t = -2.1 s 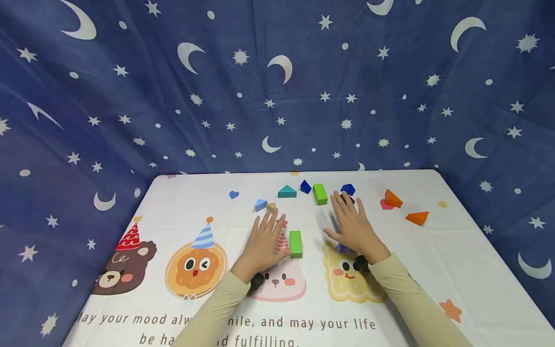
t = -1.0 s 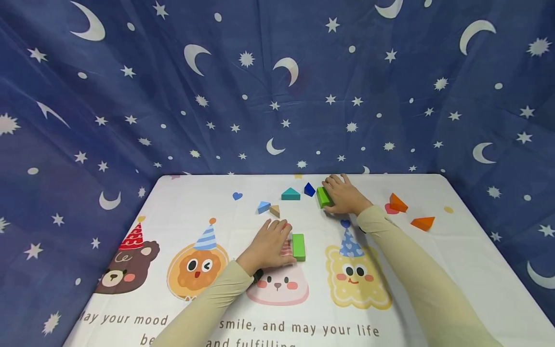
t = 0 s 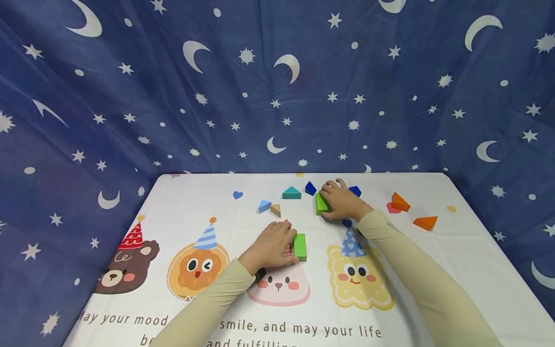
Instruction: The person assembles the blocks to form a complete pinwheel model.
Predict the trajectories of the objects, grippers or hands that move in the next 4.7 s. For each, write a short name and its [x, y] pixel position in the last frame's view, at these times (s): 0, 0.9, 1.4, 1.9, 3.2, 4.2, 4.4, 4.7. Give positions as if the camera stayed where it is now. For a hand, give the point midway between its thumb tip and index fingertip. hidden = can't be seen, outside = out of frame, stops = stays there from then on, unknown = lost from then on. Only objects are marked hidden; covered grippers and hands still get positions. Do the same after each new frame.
green rectangular block: [321, 202] [308, 223] [306, 224] [304, 225] [303, 228] [304, 235] stops
green rectangular block: [300, 247] [303, 252] [305, 252] [305, 250] [305, 251] [305, 260] stops
left hand: [296, 246] [300, 252] [300, 250] [299, 250] [299, 251] [299, 261] stops
right hand: [319, 203] [307, 223] [309, 224] [306, 227] [307, 229] [306, 237] stops

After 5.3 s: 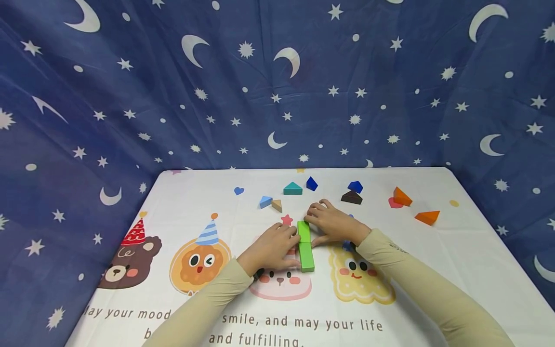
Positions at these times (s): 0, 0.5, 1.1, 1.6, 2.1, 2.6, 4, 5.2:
dark blue triangular block: [311, 184] [311, 184] [311, 184] [311, 184] [311, 184] [310, 186] [319, 203] [317, 207]
right hand: [306, 234] [307, 232] [307, 231] [308, 228] [311, 207] [309, 184] [311, 197] [316, 205]

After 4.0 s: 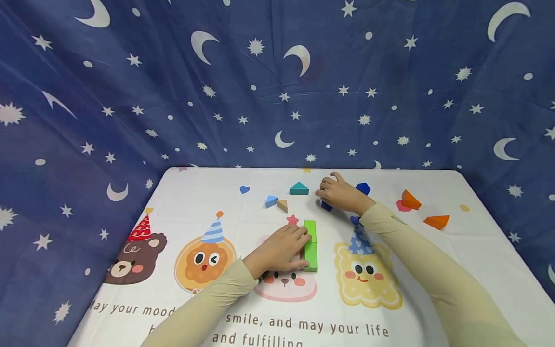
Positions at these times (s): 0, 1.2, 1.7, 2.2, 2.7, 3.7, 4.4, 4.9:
dark blue triangular block: [326, 204] [324, 208] [313, 214] [312, 213] [310, 216] stops
right hand: [318, 197] [322, 206] [312, 209] [313, 213] [307, 216] [305, 217] [308, 200] [299, 189]

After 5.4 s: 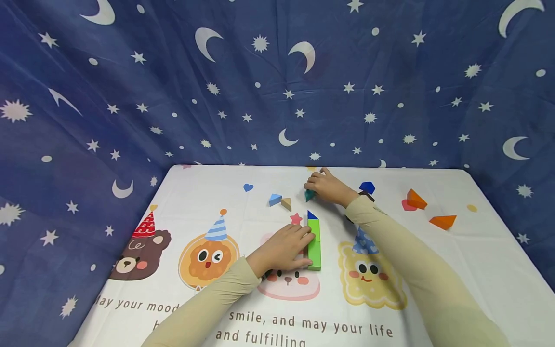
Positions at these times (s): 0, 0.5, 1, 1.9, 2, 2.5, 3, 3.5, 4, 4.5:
teal triangular block: [310, 194] [319, 206] [322, 209] [326, 212] [326, 212] [320, 213] stops
right hand: [309, 190] [316, 201] [321, 203] [324, 212] [324, 211] [319, 212] [316, 214] stops

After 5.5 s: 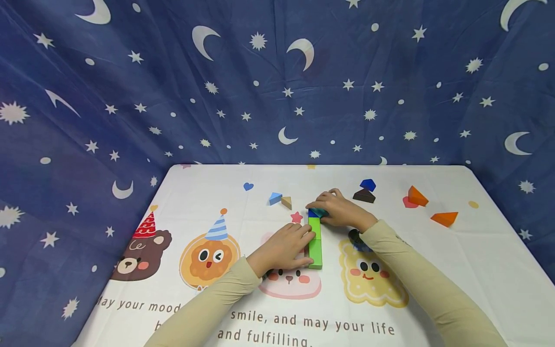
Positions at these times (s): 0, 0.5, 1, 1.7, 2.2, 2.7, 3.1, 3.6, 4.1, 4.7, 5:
dark blue triangular block: [368, 185] [368, 185] [368, 185] [368, 185] [368, 185] [366, 184] [368, 185] [370, 186] [370, 193] [372, 200] [371, 203]
right hand: [312, 214] [312, 214] [313, 213] [331, 205] [365, 198] [368, 195] [362, 188] [368, 186] [372, 192] [374, 201] [372, 203]

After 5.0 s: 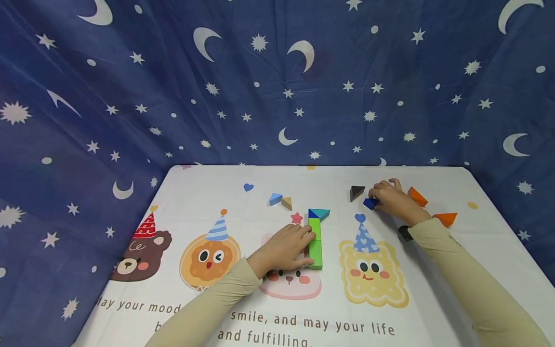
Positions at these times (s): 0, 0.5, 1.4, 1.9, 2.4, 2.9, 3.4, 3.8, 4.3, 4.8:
dark blue triangular block: [370, 203] [356, 201] [331, 191] [317, 200] [315, 205] stops
dark brown triangular block: [356, 192] [354, 190] [335, 179] stops
right hand: [372, 204] [358, 203] [332, 193] [318, 202] [315, 205] stops

